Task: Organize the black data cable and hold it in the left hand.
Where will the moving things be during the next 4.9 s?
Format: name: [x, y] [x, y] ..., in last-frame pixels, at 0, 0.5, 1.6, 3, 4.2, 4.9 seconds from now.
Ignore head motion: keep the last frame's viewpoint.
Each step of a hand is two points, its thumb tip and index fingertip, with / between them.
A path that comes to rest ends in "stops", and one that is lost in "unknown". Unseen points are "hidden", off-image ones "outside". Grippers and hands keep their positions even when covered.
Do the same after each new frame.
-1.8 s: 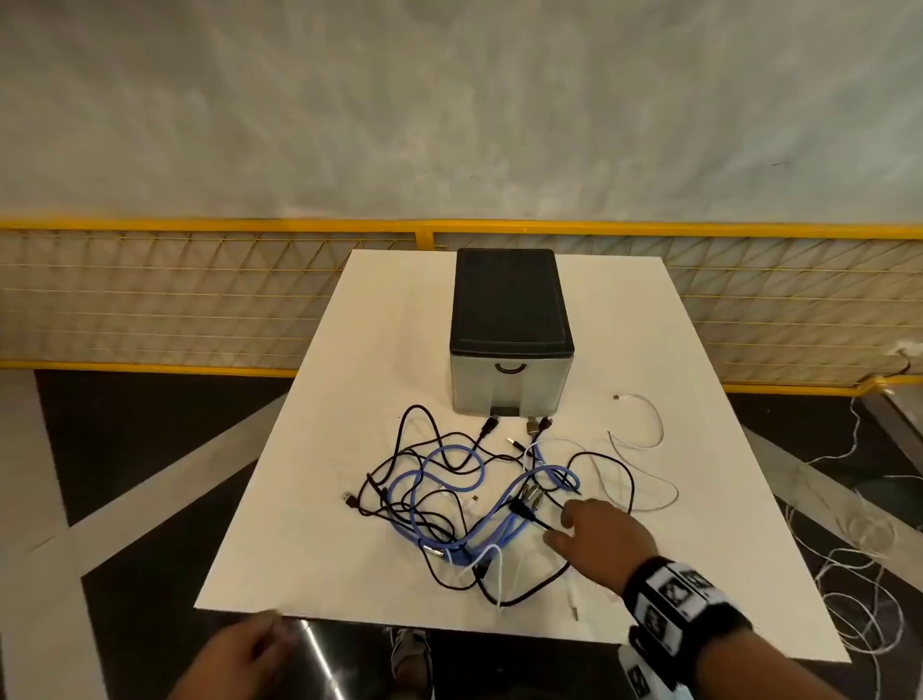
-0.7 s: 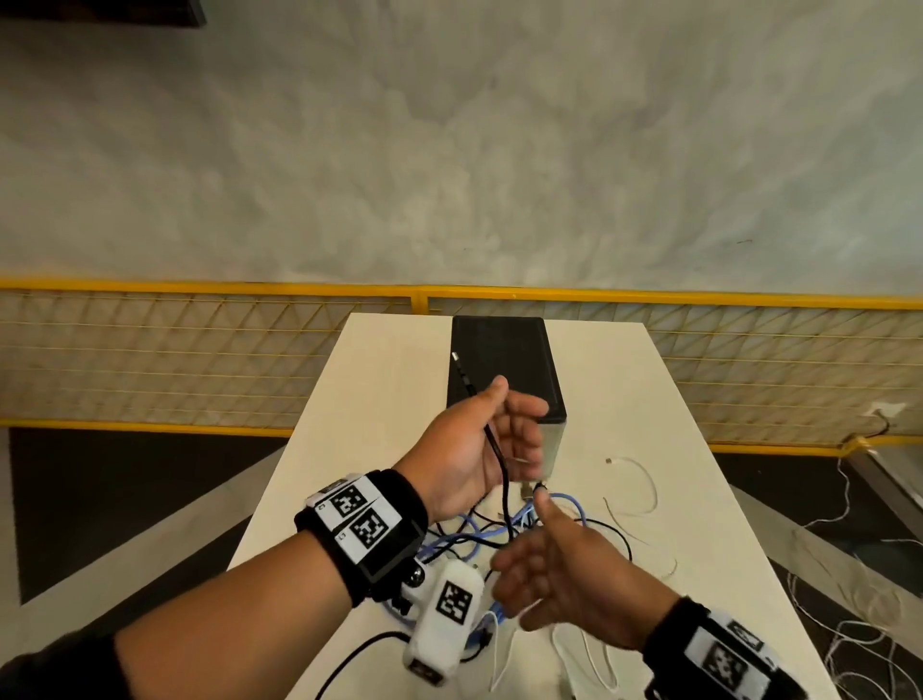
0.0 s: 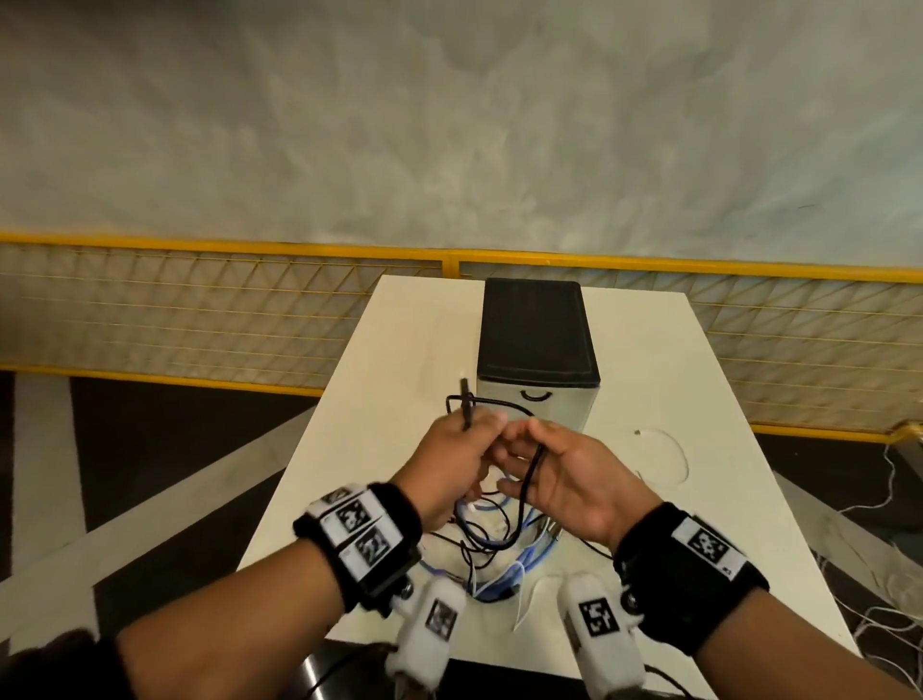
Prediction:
bunch of black data cables: [498, 527] [547, 501] [499, 525] [505, 556] [316, 479] [331, 500]
left hand: [501, 412]/[508, 436] [546, 550]/[540, 531] [510, 585]/[480, 558] [525, 581]/[521, 595] [327, 385]/[352, 419] [317, 380]/[356, 391]
right hand: [531, 418]/[505, 425] [560, 401]/[555, 406] [568, 399]/[560, 399] [585, 430]/[577, 436] [413, 508]/[416, 505] [397, 477]/[402, 487]

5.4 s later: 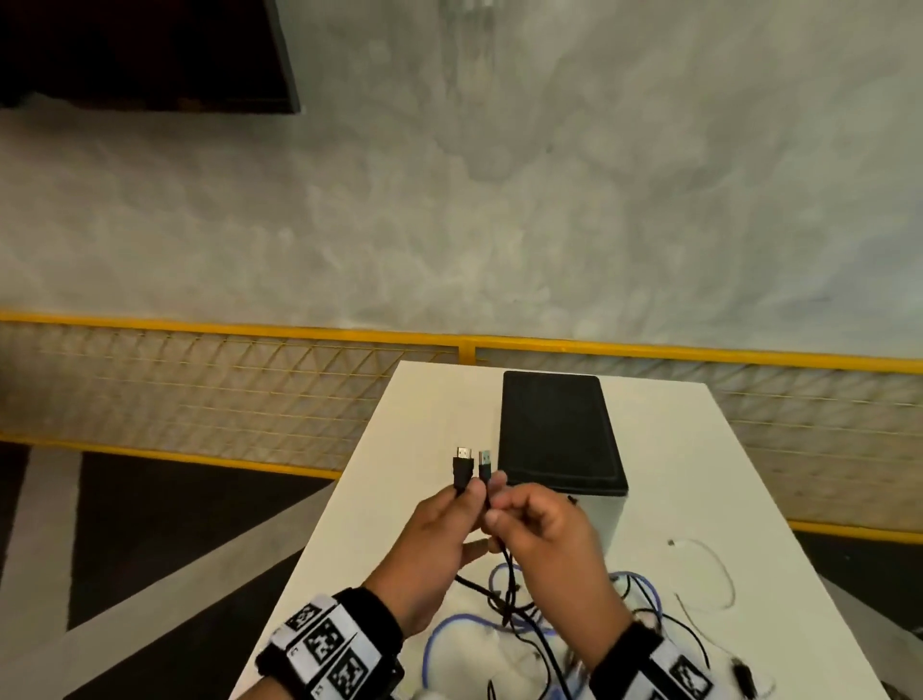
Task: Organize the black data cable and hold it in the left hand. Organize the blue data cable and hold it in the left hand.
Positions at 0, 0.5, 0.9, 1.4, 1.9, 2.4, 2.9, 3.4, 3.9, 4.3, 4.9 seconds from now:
bunch of black data cables: [490, 527] [512, 553] [532, 559] [459, 502] [521, 550] [515, 639] [535, 621] [539, 630] [512, 686] [556, 646] outside
left hand: [477, 478]/[508, 478] [499, 475]/[534, 474] [519, 477]/[556, 482] [419, 377]/[459, 390] [505, 474]/[538, 492] [516, 573]/[516, 620] [505, 569]/[513, 605] [567, 632]/[560, 632] [535, 576]/[522, 581] [569, 669]/[564, 644] outside
right hand: [488, 516]/[482, 511] [544, 533]/[537, 536] [524, 591]/[537, 564] [588, 656]/[594, 655] [531, 536]/[515, 613] [554, 527]/[543, 572] [596, 523]/[576, 535] [566, 547]/[539, 554] [583, 558]/[565, 564] [568, 563]/[539, 572] outside

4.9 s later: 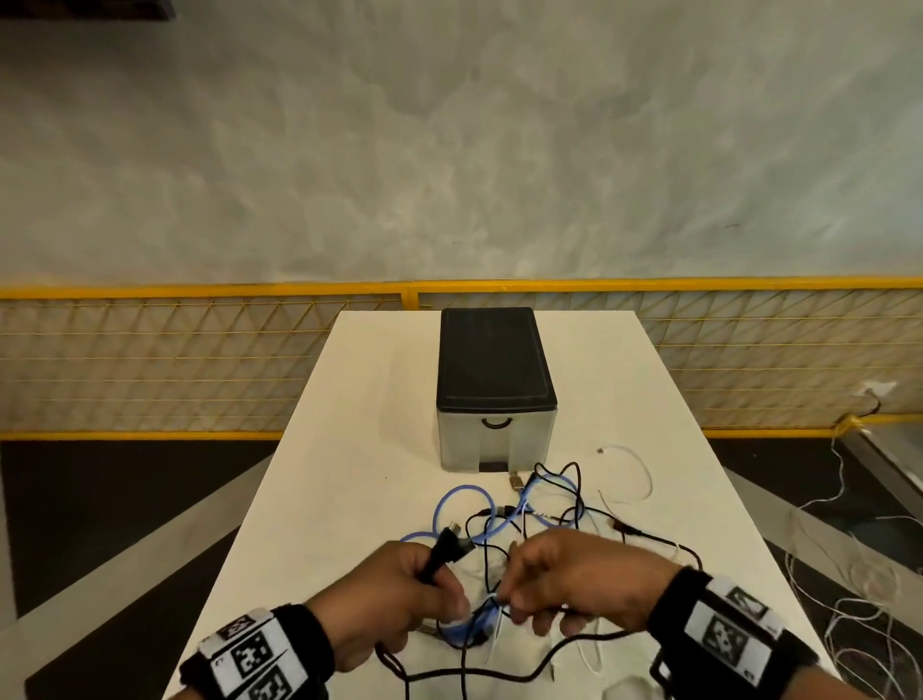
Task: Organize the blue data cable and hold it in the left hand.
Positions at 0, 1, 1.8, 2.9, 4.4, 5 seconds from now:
bunch of black data cables: [440, 592] [385, 511] [494, 461] [466, 454] [453, 479] [487, 479]
blue data cable: [487, 541] [487, 541] [505, 481] [484, 524] stops
left hand: [461, 612]/[458, 602] [401, 484]/[415, 480] [490, 435]/[499, 458] [468, 397]/[474, 440] [472, 457]/[448, 473] [505, 518]/[494, 508]
right hand: [515, 603]/[501, 601] [510, 504]/[511, 498] [510, 419]/[512, 420] [508, 434]/[483, 481] [520, 446]/[496, 446] [504, 446]/[465, 461]

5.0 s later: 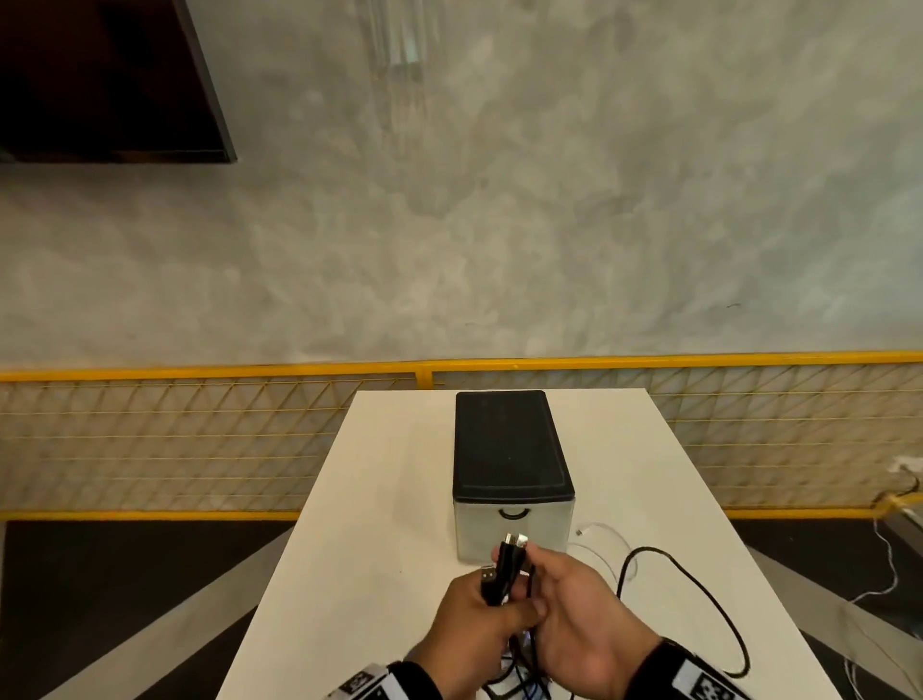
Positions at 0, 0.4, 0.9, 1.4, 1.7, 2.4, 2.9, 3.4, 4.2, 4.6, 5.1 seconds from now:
bunch of black data cables: [508, 585] [518, 680] [510, 614] outside [489, 672] outside [507, 647] [485, 682] [508, 693] [500, 634] [494, 670]
left hand: [527, 630]/[515, 619] [280, 698]/outside [545, 591]/[543, 574] outside [515, 582]/[508, 590] outside [533, 638]/[524, 632] [498, 661]/[481, 667] outside [521, 585]/[523, 578] [518, 653]/[508, 651]
right hand: [523, 547]/[485, 564] [560, 540]/[544, 540] [523, 567]/[491, 566] [560, 561]/[543, 561] [537, 564]/[519, 567] [545, 544]/[530, 544] [517, 556]/[496, 565] [546, 522]/[531, 521] [546, 529]/[530, 527] [518, 553]/[496, 547] [549, 535]/[529, 543]

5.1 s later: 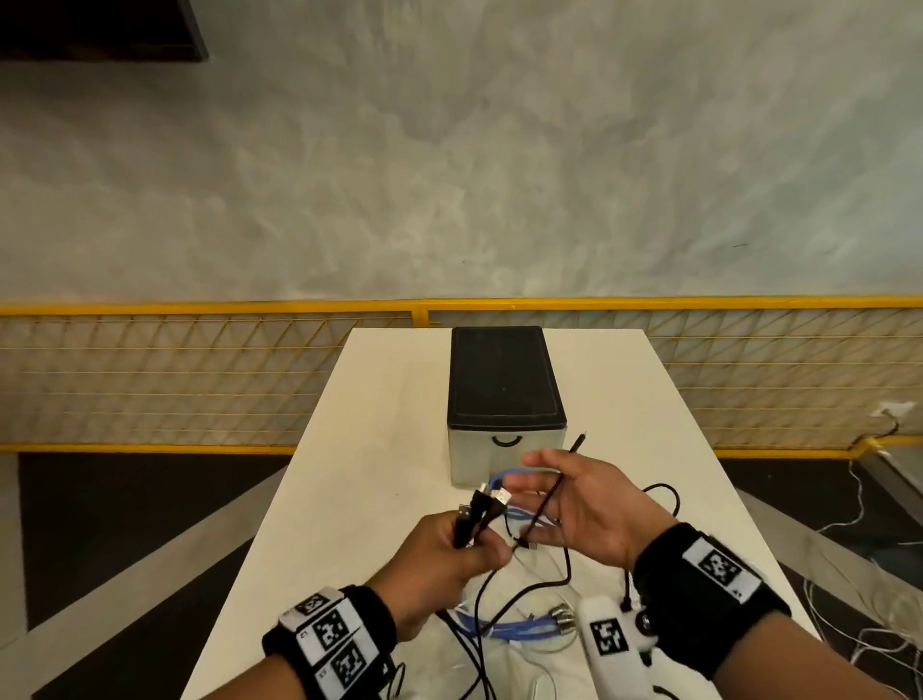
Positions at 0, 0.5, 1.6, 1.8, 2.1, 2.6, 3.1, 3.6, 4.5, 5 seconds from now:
bunch of black data cables: [483, 570] [439, 551] [469, 523] [505, 498] [526, 469] [498, 457] [465, 510] [496, 484] [484, 556] [483, 576]
left hand: [506, 556]/[497, 554] [445, 449]/[461, 480] [482, 425]/[485, 453] [523, 427]/[519, 435] [553, 419]/[560, 405] [505, 393]/[518, 430] [465, 420]/[454, 475] [534, 443]/[532, 454] [498, 604]/[485, 575] [502, 609]/[487, 603]
right hand: [539, 454]/[520, 462] [548, 644]/[534, 659] [565, 525]/[564, 532] [558, 430]/[556, 428] [542, 392]/[541, 393] [530, 450]/[507, 494] [560, 444]/[556, 446] [516, 455]/[487, 456] [535, 448]/[533, 460] [554, 427]/[551, 431]

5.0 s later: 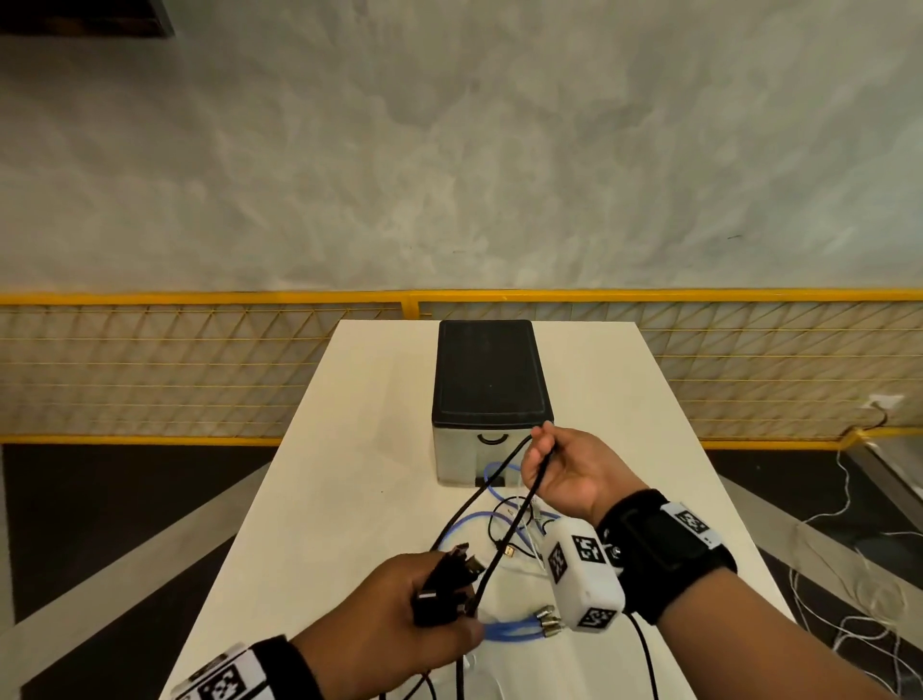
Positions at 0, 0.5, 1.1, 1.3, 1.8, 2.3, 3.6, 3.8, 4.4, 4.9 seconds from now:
bunch of black data cables: [461, 585] [376, 567] [421, 586] [424, 578] hidden hidden [466, 495] [469, 497] [467, 526] [453, 554]
left hand: [478, 622]/[462, 616] [389, 465]/[378, 504] [466, 496]/[430, 516] [455, 463]/[425, 498] unknown
right hand: [540, 428]/[536, 432] [529, 520]/[521, 538] [473, 592]/[493, 619] [466, 614]/[451, 611] unknown

